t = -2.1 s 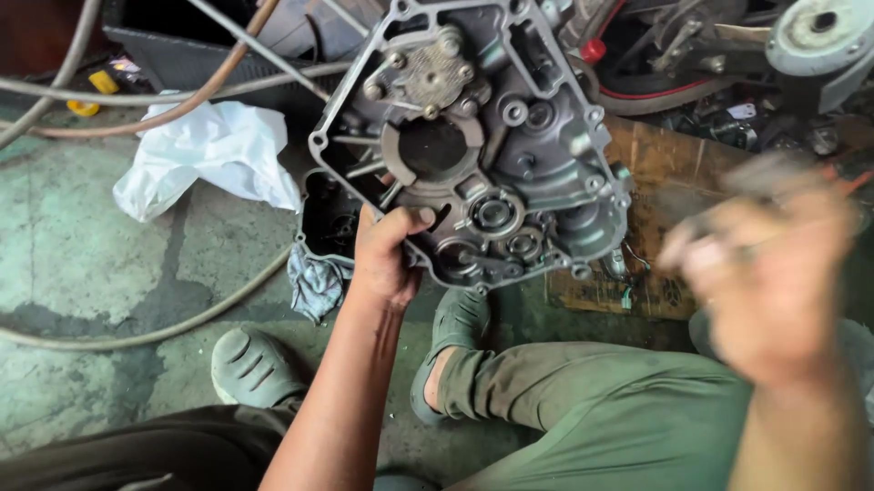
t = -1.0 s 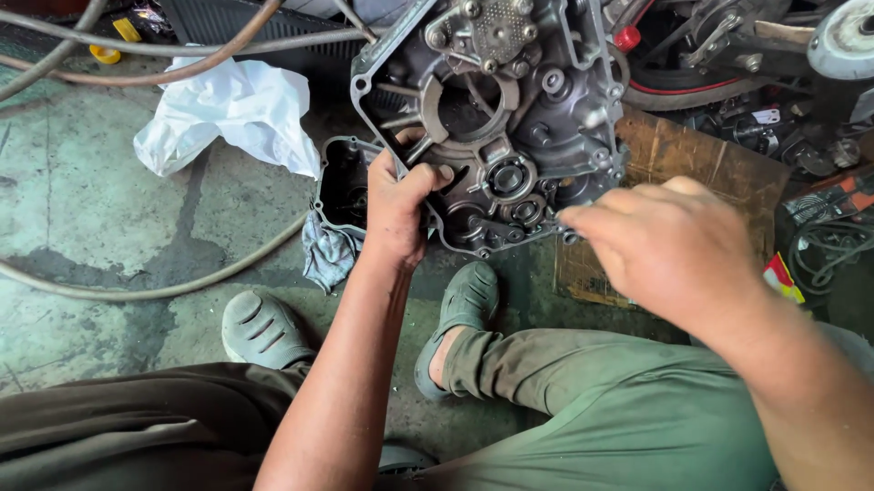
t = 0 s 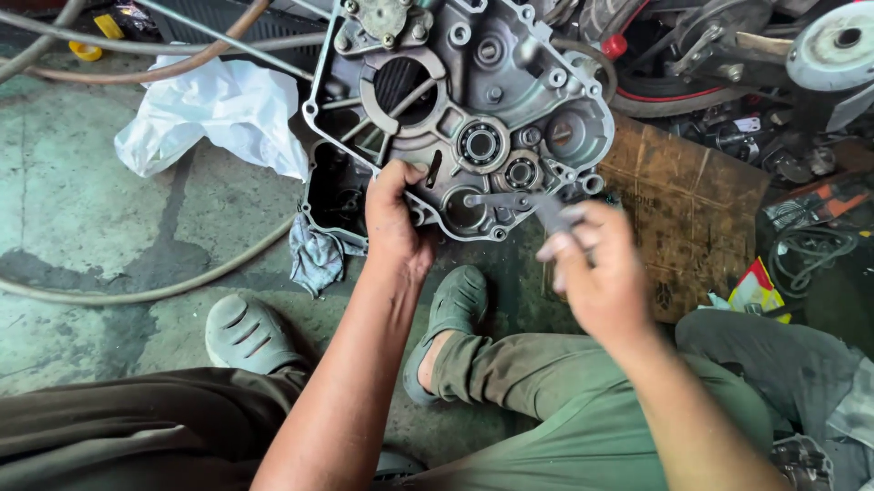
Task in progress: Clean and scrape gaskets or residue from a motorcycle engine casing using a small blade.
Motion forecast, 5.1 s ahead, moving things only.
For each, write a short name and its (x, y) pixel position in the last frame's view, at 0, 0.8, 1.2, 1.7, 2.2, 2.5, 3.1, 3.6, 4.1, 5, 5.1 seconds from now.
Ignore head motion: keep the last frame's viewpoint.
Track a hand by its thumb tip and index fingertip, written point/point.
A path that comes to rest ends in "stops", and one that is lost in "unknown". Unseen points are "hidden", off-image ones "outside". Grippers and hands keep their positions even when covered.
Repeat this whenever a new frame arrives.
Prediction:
grey metal engine casing half: (453, 93) (461, 83) (466, 73) (468, 77) (467, 80) (464, 75) (461, 82) (465, 78) (461, 76) (455, 74) (453, 72)
small grey scraper blade: (554, 218) (561, 221) (591, 209) (577, 230) (576, 230) (606, 209) (592, 220) (600, 212) (598, 215) (554, 228) (535, 238)
left hand: (416, 168)/(422, 162) (416, 165)/(410, 168) (418, 160)/(413, 155) (416, 156)/(417, 113) (418, 155)/(416, 119) (415, 154)/(414, 111) (413, 157)/(415, 116) (415, 154)/(414, 115) (409, 152)/(407, 130) (410, 151)/(408, 125) (407, 150)/(407, 123)
right hand: (567, 238)/(577, 212) (575, 234)/(590, 198) (582, 235)/(597, 193) (583, 245)/(593, 203) (581, 247)/(588, 207) (594, 243)/(602, 200) (595, 238)/(602, 194) (595, 237)/(602, 191) (596, 239)/(606, 191) (552, 253)/(552, 213) (549, 255)/(550, 214)

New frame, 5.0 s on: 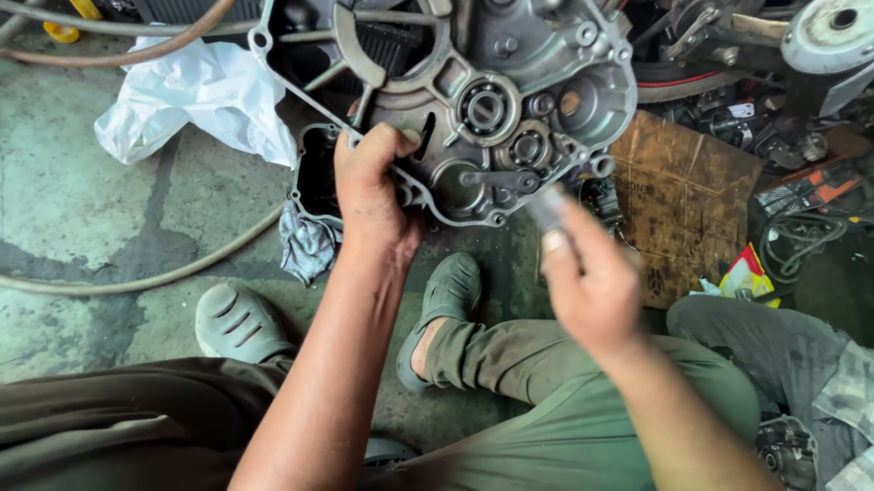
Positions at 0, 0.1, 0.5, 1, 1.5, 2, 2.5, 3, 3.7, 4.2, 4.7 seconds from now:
small grey scraper blade: (549, 215) (530, 226) (545, 211) (523, 230) (521, 233) (525, 224) (550, 211) (547, 224) (524, 233) (517, 237) (535, 218)
left hand: (402, 135)/(400, 109) (399, 135)/(399, 106) (393, 132)/(393, 112) (396, 140)/(392, 122) (393, 135)/(391, 124) (400, 137)/(398, 118) (403, 138)/(401, 113) (402, 140)/(396, 134) (403, 139)/(397, 135) (396, 135)/(389, 138) (399, 134)/(394, 126)
right hand: (546, 241)/(547, 201) (544, 243)/(545, 201) (546, 237)/(549, 194) (541, 246)/(546, 201) (540, 246)/(545, 204) (544, 242)/(546, 199) (553, 237)/(557, 192) (550, 243)/(563, 206) (537, 253)/(531, 222) stops

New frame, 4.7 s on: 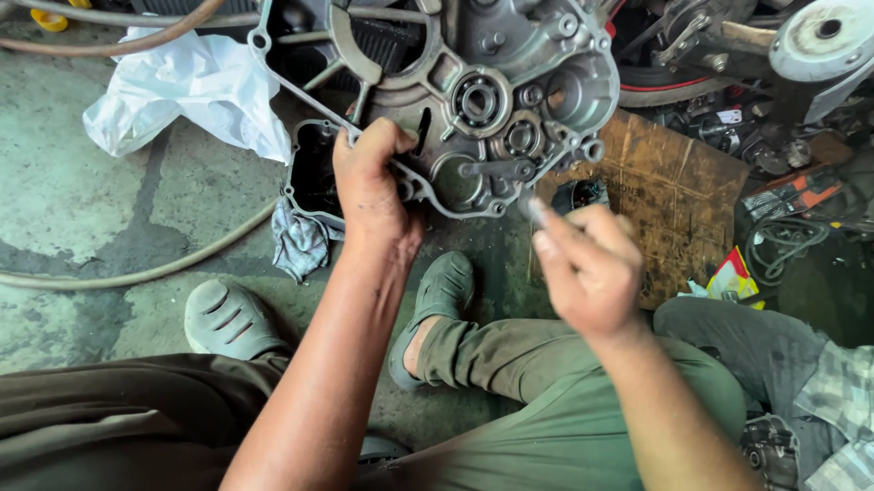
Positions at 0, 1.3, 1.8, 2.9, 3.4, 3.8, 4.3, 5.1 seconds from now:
small grey scraper blade: (533, 213) (534, 206) (521, 213) (547, 215) (550, 206) (542, 214) (554, 202) (525, 228)
right hand: (536, 239)/(532, 213) (537, 235)/(536, 201) (537, 236)/(536, 200) (550, 240)/(546, 208) (554, 235)/(550, 203) (557, 234)/(552, 204) (561, 231)/(556, 200) (545, 245)/(538, 218)

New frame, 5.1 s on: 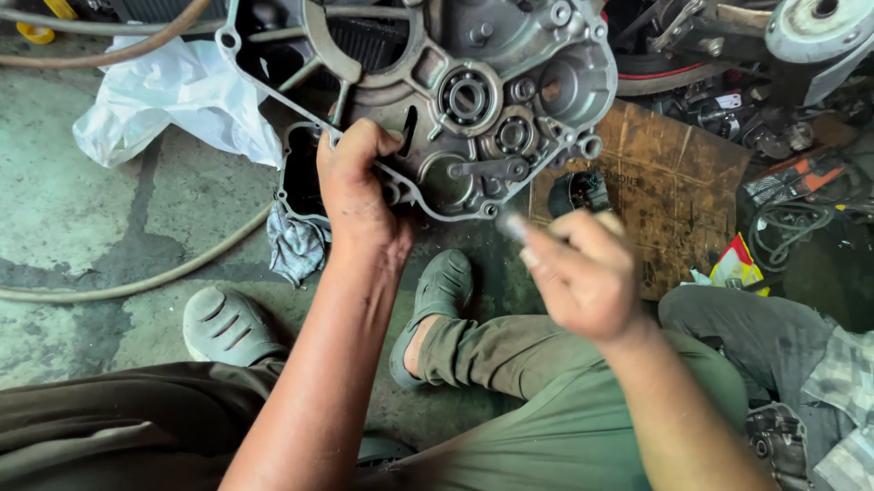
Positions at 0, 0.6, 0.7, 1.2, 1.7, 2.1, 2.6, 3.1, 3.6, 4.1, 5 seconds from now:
grey metal engine casing half: (426, 44) (430, 42) (427, 46) (425, 40) (403, 31) (391, 25) (383, 24) (382, 28) (375, 33) stops
small grey scraper blade: (513, 226) (538, 201) (517, 225) (526, 234) (504, 214) (464, 245) (483, 221) (486, 220) (472, 219) (471, 224) (503, 201)
left hand: (383, 133)/(376, 132) (384, 135)/(377, 134) (385, 136)/(377, 135) (380, 137)/(376, 135) (375, 137)/(358, 97) (369, 134)/(348, 93) (362, 133)/(338, 91) (365, 135)/(348, 101) (365, 133)/(345, 99) (359, 129)/(342, 99) (358, 133)/(348, 131)
right hand: (535, 243)/(526, 216) (545, 228)/(536, 203) (536, 239)/(525, 214) (534, 256)/(536, 203) (501, 240)/(512, 210) (473, 252)/(488, 229) (481, 244)/(497, 220) (478, 245)/(495, 223) (478, 246)/(495, 224) (479, 247)/(497, 224) (499, 227)/(512, 207)

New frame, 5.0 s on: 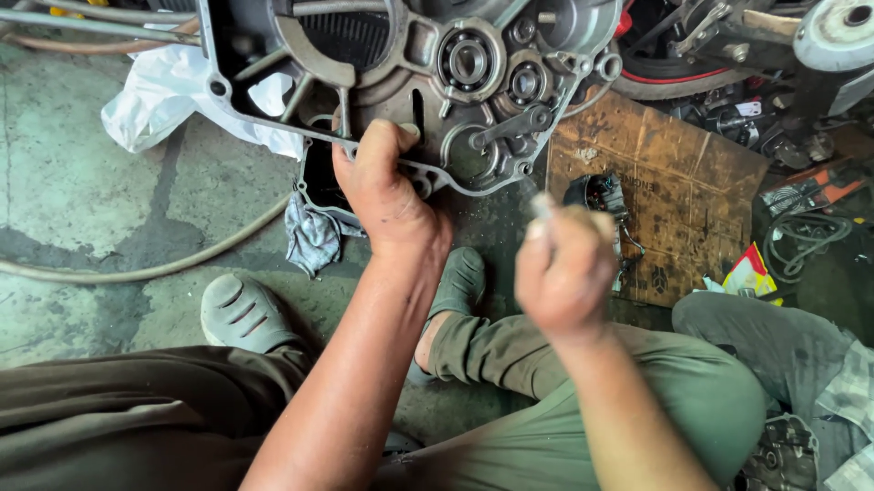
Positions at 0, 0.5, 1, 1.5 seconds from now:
grey metal engine casing half: (417, 27) (423, 28) (394, 67) (397, 181)
small grey scraper blade: (535, 202) (531, 212) (568, 222) (539, 264)
left hand: (394, 129)/(384, 126) (399, 131)/(388, 127) (376, 146)/(369, 148) (377, 222)/(373, 222)
right hand: (529, 228)/(545, 208) (529, 238)/(547, 215) (575, 253)/(581, 214) (552, 284)/(540, 251)

